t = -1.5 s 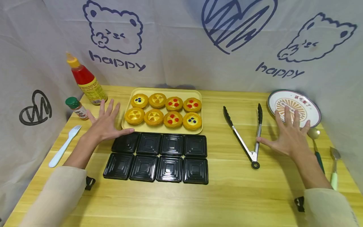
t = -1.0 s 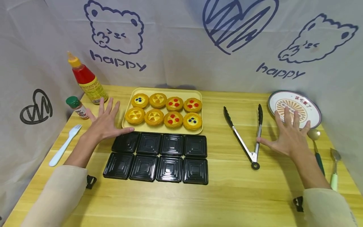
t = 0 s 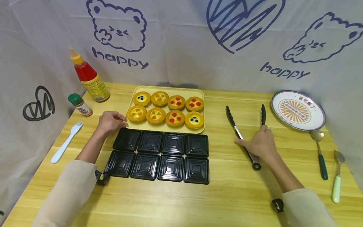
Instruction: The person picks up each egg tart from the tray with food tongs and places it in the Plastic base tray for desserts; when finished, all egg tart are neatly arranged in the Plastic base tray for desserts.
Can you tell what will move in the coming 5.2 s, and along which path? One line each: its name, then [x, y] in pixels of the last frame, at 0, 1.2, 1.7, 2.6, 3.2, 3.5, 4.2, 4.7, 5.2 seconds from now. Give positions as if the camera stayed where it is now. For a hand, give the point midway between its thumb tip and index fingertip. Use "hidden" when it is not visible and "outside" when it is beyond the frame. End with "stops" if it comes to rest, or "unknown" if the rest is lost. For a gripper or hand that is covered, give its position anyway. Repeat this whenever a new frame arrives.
metal tongs with black tips: [250, 139] [224, 131] [223, 131] [229, 153] [218, 137] [207, 129] [203, 131] [204, 148] [198, 137]
blueberry egg tart: [195, 120] [195, 120] [195, 120] [198, 142] stops
strawberry egg tart: [175, 119] [175, 119] [175, 119] [175, 119] [175, 119] [175, 119] [176, 123] [173, 141] [174, 141]
right hand: [245, 132] [222, 131] [219, 131] [227, 152] [213, 136] [203, 128] [201, 131] [202, 146] [195, 136]

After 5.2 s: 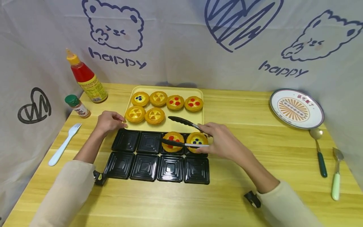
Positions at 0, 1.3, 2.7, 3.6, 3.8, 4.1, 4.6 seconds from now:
metal tongs with black tips: [198, 137] [177, 137] [163, 121] [157, 139] [156, 140] [164, 137] [209, 113]
yellow fruit egg tart: [155, 116] [149, 134] [149, 139] stops
yellow fruit egg tart: [135, 114] [135, 114] [135, 114] [125, 137] stops
right hand: [195, 136] [178, 136] [158, 120] [155, 138] [155, 139] [164, 136] [206, 114]

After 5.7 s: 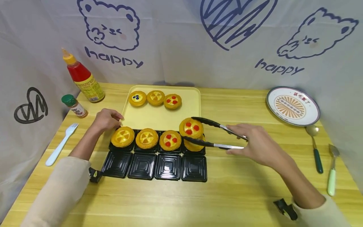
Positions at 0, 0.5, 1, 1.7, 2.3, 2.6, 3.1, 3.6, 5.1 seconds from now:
metal tongs with black tips: [228, 139] [234, 173] [234, 172] [203, 115] [196, 110] [200, 112] [210, 144] [203, 169] [181, 105]
strawberry egg tart: [191, 129] [195, 166] stops
strawberry egg tart: [172, 102] [172, 102] [172, 102] [172, 102] [173, 102] [175, 105] [171, 138] [167, 164] [167, 165]
right hand: [223, 138] [229, 171] [226, 168] [202, 116] [194, 109] [197, 112] [204, 143] [200, 166] [178, 105]

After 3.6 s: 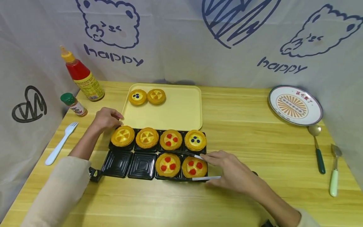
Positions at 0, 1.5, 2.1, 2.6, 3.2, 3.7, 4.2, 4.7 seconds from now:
metal tongs with black tips: [204, 169] [182, 104] [191, 111] [193, 144] [178, 164] [185, 162] [179, 116] [162, 101]
yellow fruit egg tart: [156, 96] [156, 96] [161, 103] [155, 137] [141, 164] stops
right hand: [201, 166] [179, 104] [188, 111] [190, 142] [178, 163] [184, 159] [178, 117] [161, 102]

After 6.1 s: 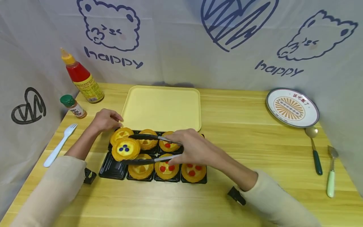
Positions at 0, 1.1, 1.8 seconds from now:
metal tongs with black tips: [164, 149] [150, 164] [234, 148]
blueberry egg tart: [126, 149] [113, 166] [113, 166]
right hand: [166, 147] [152, 162] [226, 145]

